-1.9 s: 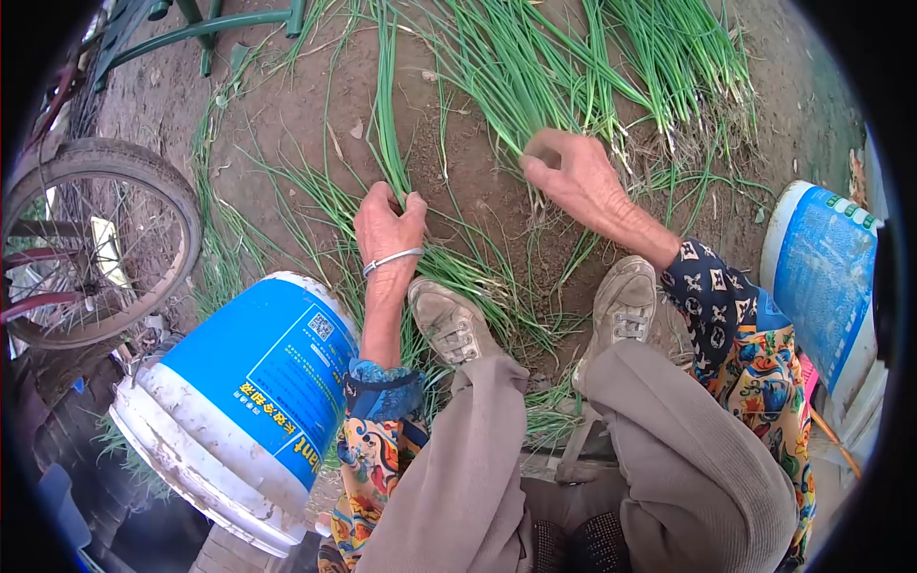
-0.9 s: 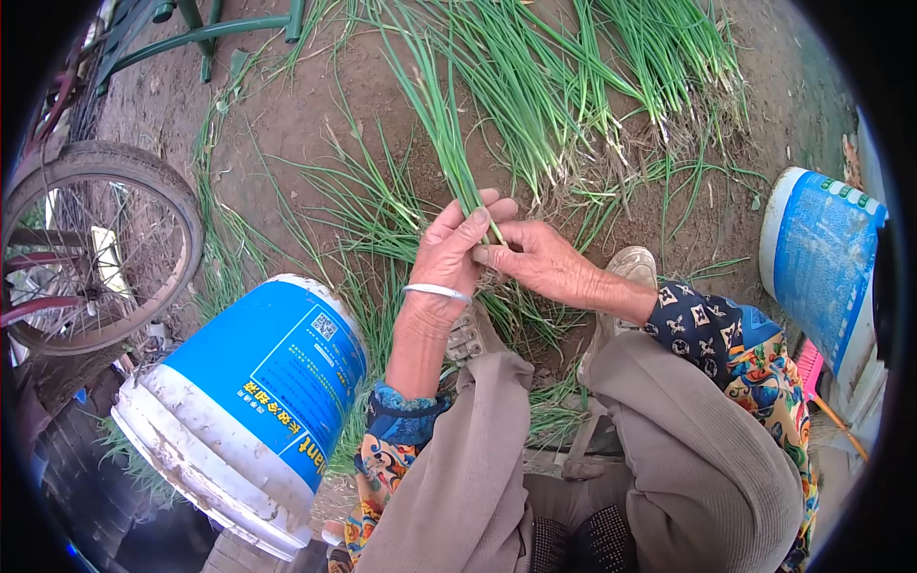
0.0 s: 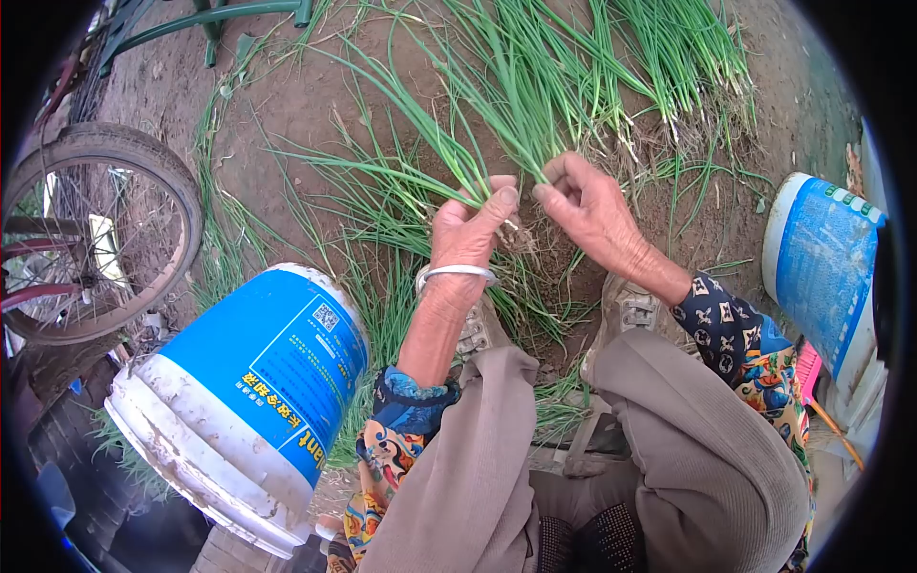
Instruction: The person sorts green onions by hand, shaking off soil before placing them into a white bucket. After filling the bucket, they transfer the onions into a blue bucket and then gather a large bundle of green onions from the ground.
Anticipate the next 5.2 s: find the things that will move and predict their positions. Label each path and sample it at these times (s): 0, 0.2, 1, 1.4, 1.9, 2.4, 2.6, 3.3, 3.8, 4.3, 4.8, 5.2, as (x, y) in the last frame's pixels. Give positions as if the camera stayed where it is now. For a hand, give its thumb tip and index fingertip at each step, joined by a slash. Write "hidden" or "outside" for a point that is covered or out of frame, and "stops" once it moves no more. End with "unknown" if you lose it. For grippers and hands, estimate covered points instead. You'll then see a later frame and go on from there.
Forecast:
bunch of green onions: (456, 160) (456, 161) (437, 164) (428, 167) (426, 169) (412, 166) (415, 170) (409, 167) (451, 165) (432, 167) (482, 152) (600, 78)
left hand: (508, 190)/(507, 182) (495, 186)/(501, 184) (475, 191)/(480, 191) (477, 193)/(479, 192) (468, 195)/(475, 197) (443, 185)/(461, 193) (459, 187)/(463, 195) (460, 190)/(466, 189) (499, 197)/(498, 193) (479, 193)/(483, 192) (526, 212)/(529, 213) (549, 288)/(553, 300)
right hand: (544, 194)/(552, 189) (533, 205)/(542, 192) (552, 182)/(560, 176) (549, 176)/(558, 168) (542, 200)/(538, 174) (560, 158)/(568, 145) (564, 156)/(574, 151) (546, 169)/(558, 168) (521, 212)/(529, 214) (567, 159)/(572, 159) (505, 210)/(510, 186) (576, 66)/(551, 84)

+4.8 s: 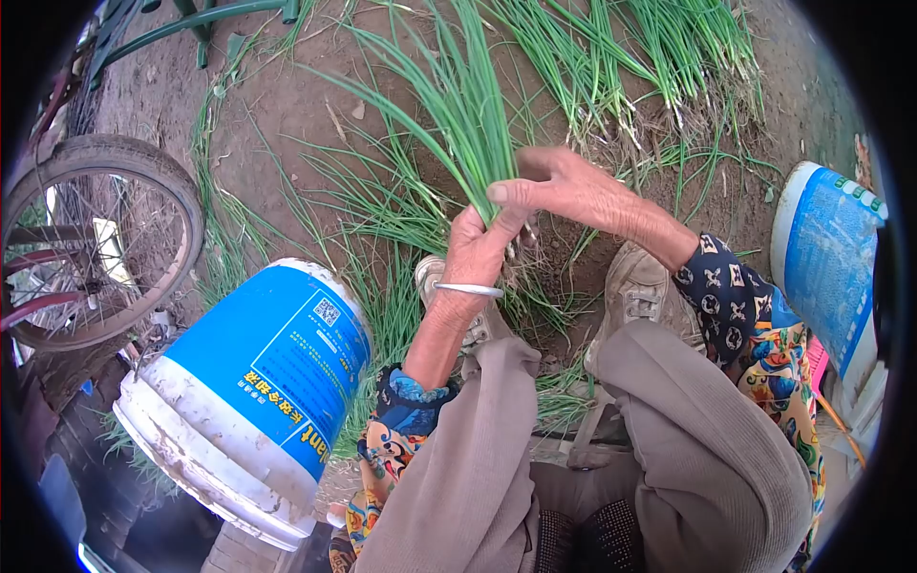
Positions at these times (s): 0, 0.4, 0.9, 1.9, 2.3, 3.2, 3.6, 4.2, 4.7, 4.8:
bunch of green onions: (476, 143) (595, 62) (436, 174) (387, 195) (388, 193) (388, 194) (397, 183) (410, 172) (400, 171) (398, 171)
left hand: (523, 204)/(527, 204) (549, 280)/(554, 292) (527, 220)/(524, 174) (420, 173)/(423, 184) (426, 175)/(425, 185) (434, 180)/(432, 187) (445, 178)/(446, 172) (469, 175)/(464, 166) (443, 178)/(448, 168) (441, 180)/(444, 165)
right hand: (499, 203)/(507, 176) (568, 50)/(543, 70) (486, 253)/(481, 236) (540, 213)/(527, 195) (530, 176)/(535, 161) (535, 213)/(540, 208) (534, 208)/(547, 207) (530, 244)/(535, 232) (521, 257)/(492, 224) (530, 254)/(516, 231)

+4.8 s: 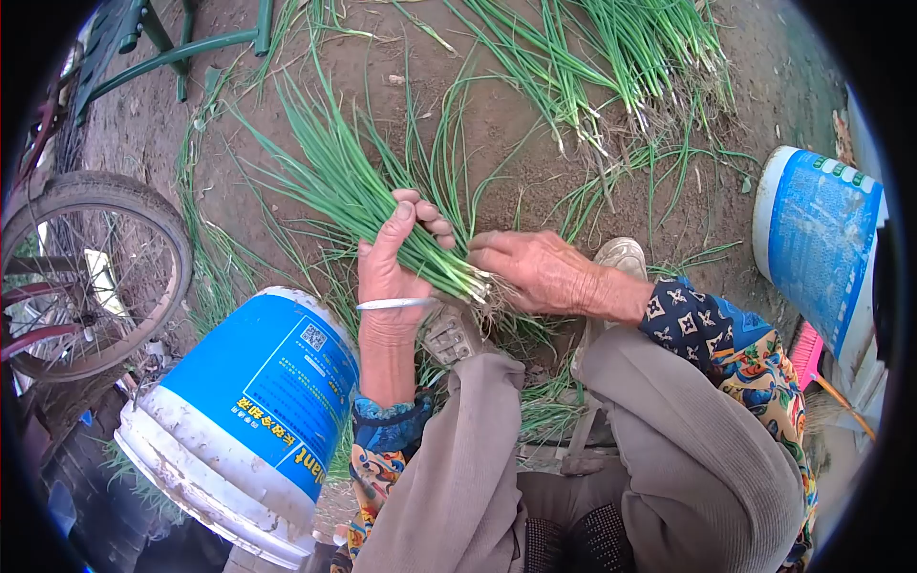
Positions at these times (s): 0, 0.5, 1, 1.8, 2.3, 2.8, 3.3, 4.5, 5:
bunch of green onions: (365, 201) (377, 201) (408, 190) (378, 197) (305, 234) (368, 207) (422, 195) (406, 195) (416, 194)
left hand: (406, 207)/(409, 191) (426, 211)/(424, 197) (475, 205)/(464, 197) (433, 203)/(422, 195) (315, 210)/(324, 202) (418, 216)/(420, 198) (478, 218)/(469, 209) (463, 212)/(451, 183) (467, 211)/(466, 192)
right hand: (502, 270)/(486, 249) (557, 139)/(550, 144) (513, 221)/(512, 235) (519, 220)/(526, 211) (554, 206)/(564, 191) (591, 147)/(604, 138) (506, 279)/(515, 267) (605, 141)/(604, 139) (533, 227)/(522, 208)

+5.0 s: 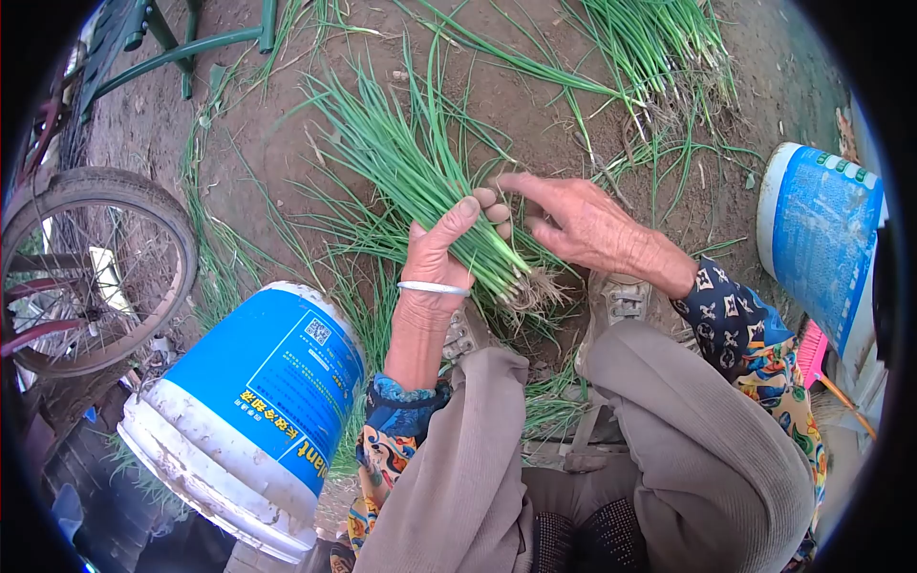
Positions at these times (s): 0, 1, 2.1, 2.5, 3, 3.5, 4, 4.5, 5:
bunch of green onions: (420, 186) (433, 159) (378, 191) (367, 202) (375, 193) (424, 184) (416, 185) (381, 199) (378, 199)
left hand: (470, 203)/(470, 184) (494, 188)/(482, 173) (439, 197)/(432, 185) (407, 204)/(410, 198) (430, 200)/(426, 188) (481, 207)/(465, 191) (469, 203)/(456, 188) (437, 209)/(433, 194) (424, 209)/(433, 209)
right hand: (537, 219)/(525, 200) (521, 227)/(526, 218) (551, 154)/(541, 152) (546, 152)/(560, 150) (552, 151)/(549, 144) (505, 221)/(501, 202) (502, 236)/(507, 217) (555, 182)/(551, 174) (534, 199)/(539, 205)

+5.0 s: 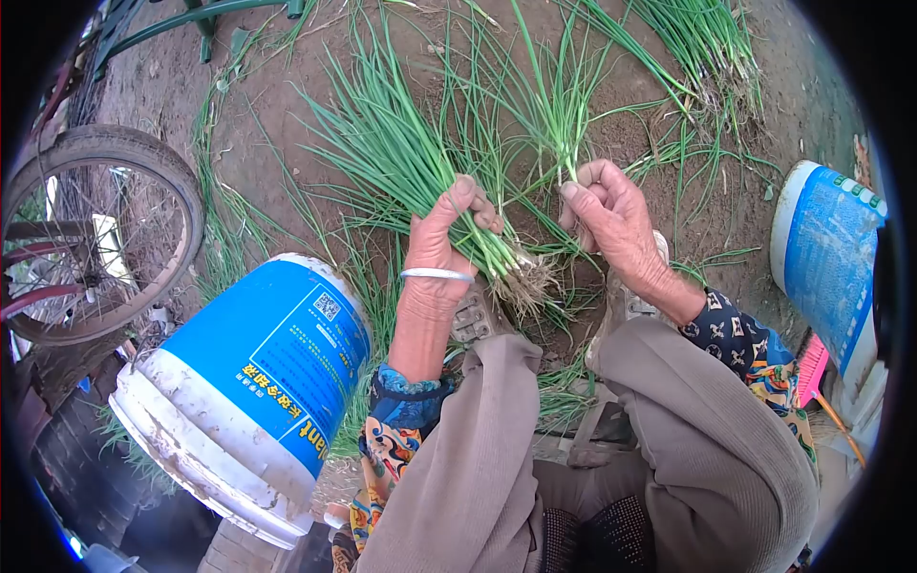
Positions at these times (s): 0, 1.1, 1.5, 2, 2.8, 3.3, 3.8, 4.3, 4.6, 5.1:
bunch of green onions: (410, 169) (425, 165) (425, 167) (417, 161) (418, 164) (419, 166) (305, 283) hidden hidden hidden
left hand: (458, 183)/(465, 185) (483, 188)/(477, 174) (486, 192)/(476, 176) (484, 194)/(470, 178) (475, 192)/(467, 181) (477, 197)/(472, 183) (423, 327)/(390, 222) unknown
right hand: (570, 185)/(573, 191) (564, 174)/(579, 170) (554, 212)/(551, 205) (569, 132)/(588, 128) (681, 101)/(691, 94) (613, 131)/(601, 138) (567, 393)/(568, 349) unknown

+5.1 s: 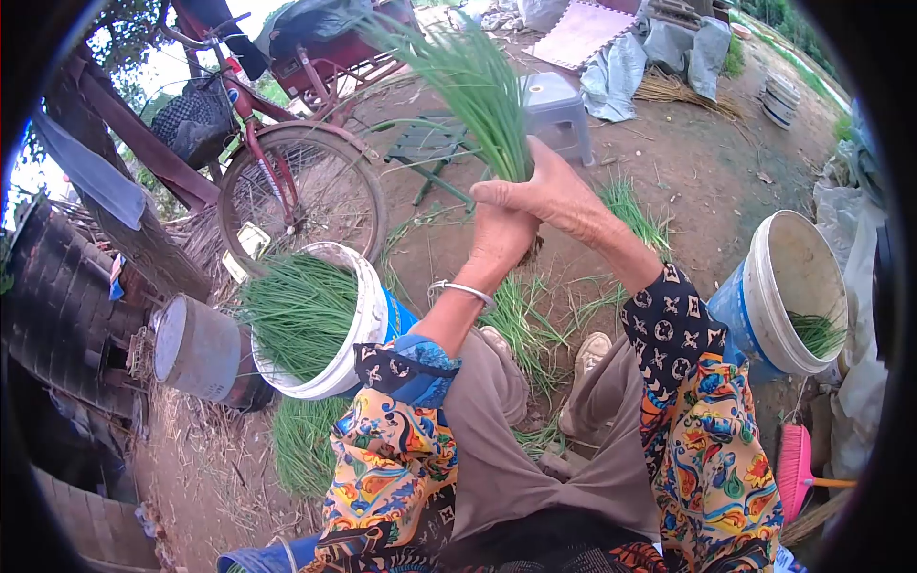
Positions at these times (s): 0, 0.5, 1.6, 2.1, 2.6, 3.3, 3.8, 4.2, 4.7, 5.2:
bunch of green onions: (490, 122) (602, 111) (409, 184) (387, 199) (228, 261) (308, 313) (308, 313) (311, 302) stops
left hand: (538, 199)/(534, 183) (486, 142)/(572, 161) (419, 156)/(424, 155) (390, 165)/(394, 165) (222, 235)/(231, 233) (329, 312)/(336, 318) (335, 325)/(327, 345) (336, 333)/(342, 348) (335, 334)/(333, 353) (330, 312)/(325, 316)
right hand: (480, 192)/(508, 148) (576, 128)/(581, 130) (512, 155)/(522, 153) (521, 155)/(505, 176) (518, 155)/(502, 179) (519, 173)/(514, 207) (541, 169)/(533, 203) (540, 174)/(536, 209) (535, 174)/(532, 207) (585, 146)/(565, 168)

